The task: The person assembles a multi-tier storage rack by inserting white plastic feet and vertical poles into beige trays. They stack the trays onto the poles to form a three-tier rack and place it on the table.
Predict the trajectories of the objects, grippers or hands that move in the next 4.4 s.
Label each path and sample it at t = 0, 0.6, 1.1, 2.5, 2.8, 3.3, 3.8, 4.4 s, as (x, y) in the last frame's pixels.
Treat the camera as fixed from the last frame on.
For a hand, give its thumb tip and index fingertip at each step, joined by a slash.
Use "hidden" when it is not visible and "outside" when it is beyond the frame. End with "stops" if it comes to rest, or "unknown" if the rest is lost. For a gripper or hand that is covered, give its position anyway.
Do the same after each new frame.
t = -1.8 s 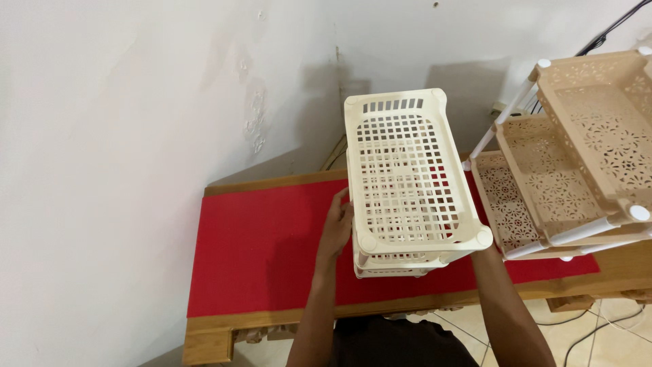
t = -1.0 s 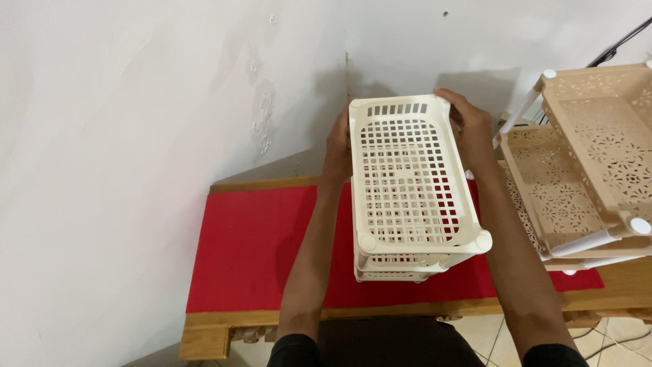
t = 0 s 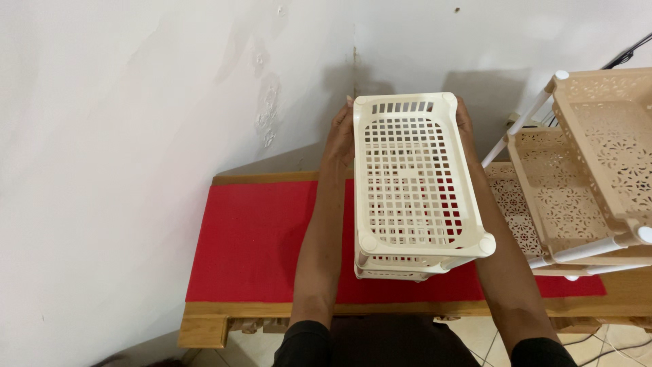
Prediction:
left hand: (350, 100)/(370, 105) (354, 107)/(374, 110) (355, 107)/(372, 115) (350, 108)/(360, 115) (350, 108)/(360, 114) (349, 108)/(360, 113) (365, 114)/(370, 112) (329, 204)/(335, 185)
right hand: (435, 113)/(430, 103) (451, 111)/(440, 106) (462, 105)/(444, 112) (453, 109)/(434, 113) (447, 116)/(433, 113) (446, 116)/(432, 116) (447, 116)/(431, 115) (435, 157)/(424, 154)

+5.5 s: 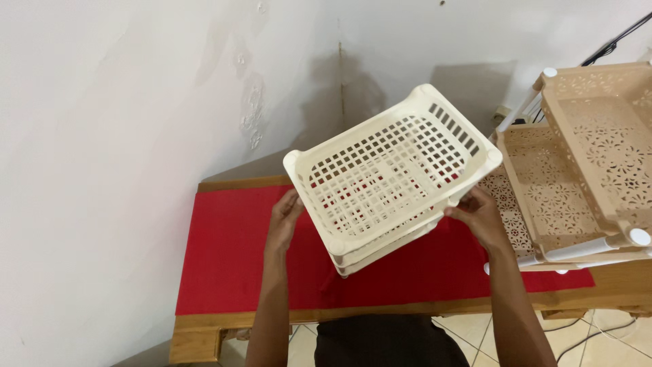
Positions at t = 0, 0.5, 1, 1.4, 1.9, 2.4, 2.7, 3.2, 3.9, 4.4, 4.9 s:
cream lattice tray: (392, 171) (405, 151) (394, 144) (385, 169) (389, 184) (390, 182) (391, 178) (389, 179) (371, 162) (217, 197) (201, 225)
cream tiered rack with poles: (385, 212) (388, 209) (382, 212) (373, 221) (376, 225) (375, 225) (375, 224) (378, 215) stops
left hand: (304, 199)/(309, 191) (309, 171)/(317, 163) (308, 176)/(313, 162) (298, 177)/(311, 169) (309, 246)/(300, 205) (314, 244)/(304, 225) (319, 231)/(321, 223) (269, 224)/(299, 194) (256, 180)/(273, 156) (101, 247)/(116, 224) (160, 287)/(161, 283)
right hand: (445, 211)/(448, 192) (452, 223)/(459, 200) (448, 227)/(456, 203) (432, 248)/(437, 220) (462, 235)/(486, 183) (364, 233)/(336, 216) (370, 233)/(341, 216) (426, 209)/(431, 179) (475, 147)/(478, 136) (279, 175)/(282, 148) (235, 187)/(239, 164)

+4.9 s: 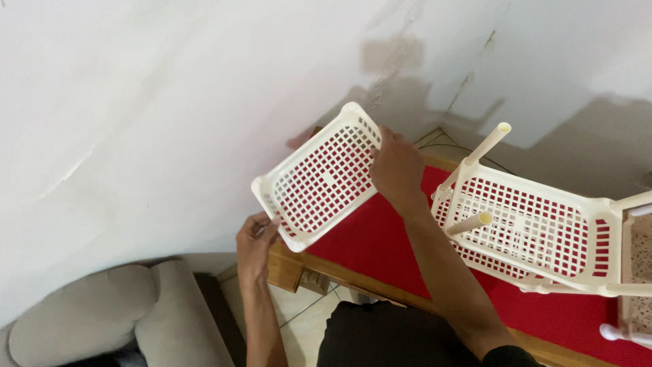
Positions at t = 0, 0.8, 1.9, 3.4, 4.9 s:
cream lattice tray: (324, 177) (334, 199) (328, 200) stops
cream tiered rack with poles: (522, 230) (522, 230) (522, 230) (573, 243) (571, 241)
left hand: (277, 220)/(276, 217) (326, 239)/(322, 231) (364, 206)/(366, 206) (541, 192)/(527, 163) (525, 250)/(511, 240)
right hand: (375, 154)/(387, 133) (361, 172)/(355, 150) (344, 184)/(345, 153) outside outside

